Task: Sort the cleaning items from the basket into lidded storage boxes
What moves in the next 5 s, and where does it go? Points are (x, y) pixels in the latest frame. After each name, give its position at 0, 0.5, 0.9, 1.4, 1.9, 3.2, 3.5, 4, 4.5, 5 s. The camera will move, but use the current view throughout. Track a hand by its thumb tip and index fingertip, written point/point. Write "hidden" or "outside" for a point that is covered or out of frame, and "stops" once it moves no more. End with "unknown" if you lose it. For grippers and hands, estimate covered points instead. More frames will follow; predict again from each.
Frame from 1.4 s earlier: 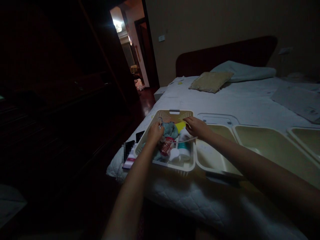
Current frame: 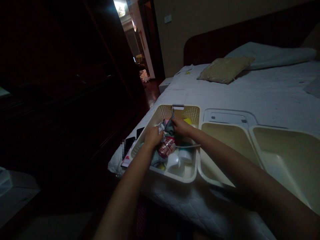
green textured cloth with hanging loop: (170, 127) (184, 127) (235, 137) outside (313, 198) hidden outside (286, 203) (299, 194) (307, 205)
left hand: (162, 130)/(161, 130) (168, 125)/(169, 125) (194, 104)/(204, 115) (268, 103)/(263, 116) (280, 157)/(261, 161) outside (250, 137)/(242, 137) (227, 125)/(227, 129) (231, 123)/(230, 129) (236, 130)/(237, 139)
right hand: (173, 126)/(170, 125) (180, 113)/(180, 115) (229, 103)/(226, 106) outside/(307, 125) outside/(306, 151) unknown

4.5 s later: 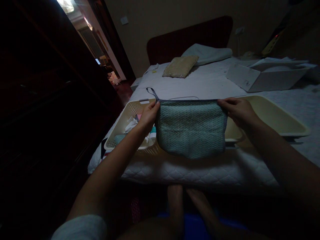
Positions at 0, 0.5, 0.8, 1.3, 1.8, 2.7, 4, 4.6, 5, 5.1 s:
green textured cloth with hanging loop: (191, 128) (190, 129) (186, 136) (185, 137) (185, 137) (183, 134) (203, 94) (202, 100) (187, 96) (187, 104)
left hand: (163, 101)/(164, 105) (166, 105)/(167, 110) (182, 109)/(179, 117) (183, 110)/(182, 116) (182, 110)/(181, 116) (177, 111)/(177, 113) (187, 101)/(187, 100) (190, 112)/(190, 109) (179, 102)/(178, 98) (176, 102)/(175, 99)
right hand: (216, 101)/(218, 104) (205, 99)/(209, 105) (186, 108)/(187, 110) (184, 114)/(185, 105) (183, 113)/(184, 114) (188, 111)/(192, 99) (219, 69)/(233, 74) (216, 74)/(227, 76) (195, 104)/(194, 101) (195, 106)/(193, 102)

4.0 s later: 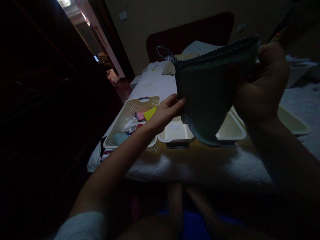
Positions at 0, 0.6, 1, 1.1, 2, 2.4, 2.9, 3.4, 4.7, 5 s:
green textured cloth with hanging loop: (207, 90) (205, 97) (190, 93) (190, 101) (196, 136) (195, 134) (196, 130) (185, 117) (185, 112) (188, 116)
left hand: (190, 98)/(190, 96) (193, 109)/(192, 106) (182, 98)/(180, 95) (178, 99)/(177, 96) (185, 116)/(181, 123) (173, 102)/(180, 107) (180, 111)/(175, 114) (163, 95)/(159, 101) (157, 94)/(153, 102) (162, 95)/(159, 103)
right hand: (226, 63)/(241, 69) (221, 70)/(233, 71) (199, 101)/(197, 98) (199, 103)/(196, 99) (198, 127)/(185, 126) (201, 132)/(194, 137) (196, 121)/(195, 123) (202, 115)/(202, 115) (218, 98)/(218, 105) (209, 107)/(215, 108)

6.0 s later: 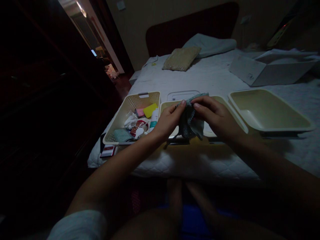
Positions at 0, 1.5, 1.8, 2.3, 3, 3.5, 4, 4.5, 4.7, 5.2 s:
green textured cloth with hanging loop: (190, 119) (187, 116) (190, 118) (187, 115) (188, 112) (192, 115) (190, 116) (188, 113) stops
left hand: (189, 100)/(191, 108) (170, 103)/(172, 106) (174, 106)/(175, 111) (180, 113)/(178, 112) (180, 110)/(177, 110) (175, 117)/(175, 109) (170, 115)/(171, 113) (175, 114)/(174, 109) (177, 117)/(172, 102) (175, 116)/(172, 108)
right hand: (191, 106)/(190, 106) (192, 111)/(192, 108) (193, 112)/(194, 112) (193, 113)/(196, 104) (195, 114)/(194, 107) (202, 113)/(202, 108) (209, 118)/(205, 115) (199, 113)/(199, 113) (198, 116)/(200, 103) (198, 114)/(200, 110)

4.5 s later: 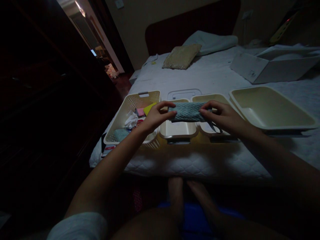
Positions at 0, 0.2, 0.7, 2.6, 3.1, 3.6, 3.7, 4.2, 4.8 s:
green textured cloth with hanging loop: (189, 112) (189, 111) (189, 112) (178, 138) (179, 139) (179, 136) stops
left hand: (176, 113)/(174, 107) (177, 116)/(172, 101) (176, 115)/(172, 106) (167, 139)/(170, 138) (168, 137)/(172, 135) (170, 126)/(169, 122) (168, 115)/(168, 115) (117, 92)/(119, 92) (129, 116)/(129, 113)
right hand: (200, 112)/(200, 112) (198, 114)/(201, 101) (198, 113)/(201, 108) unknown

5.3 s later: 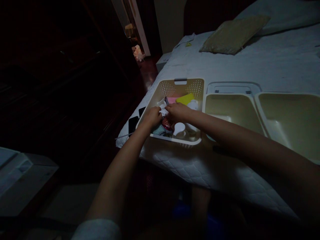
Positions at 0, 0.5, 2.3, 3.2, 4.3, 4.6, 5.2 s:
thin crumpled white cloth: (162, 105) (162, 105) hidden (166, 98) (183, 88) (194, 82) (246, 85)
folded white cloth: (163, 111) (163, 111) (162, 114) (165, 114) (164, 100) (170, 90) (216, 95)
left hand: (160, 113)/(161, 111) (159, 114)/(161, 112) (159, 115)/(161, 114) (159, 115)/(160, 113) (157, 98)/(157, 101) (158, 85)/(160, 85) (198, 86)/(203, 86)

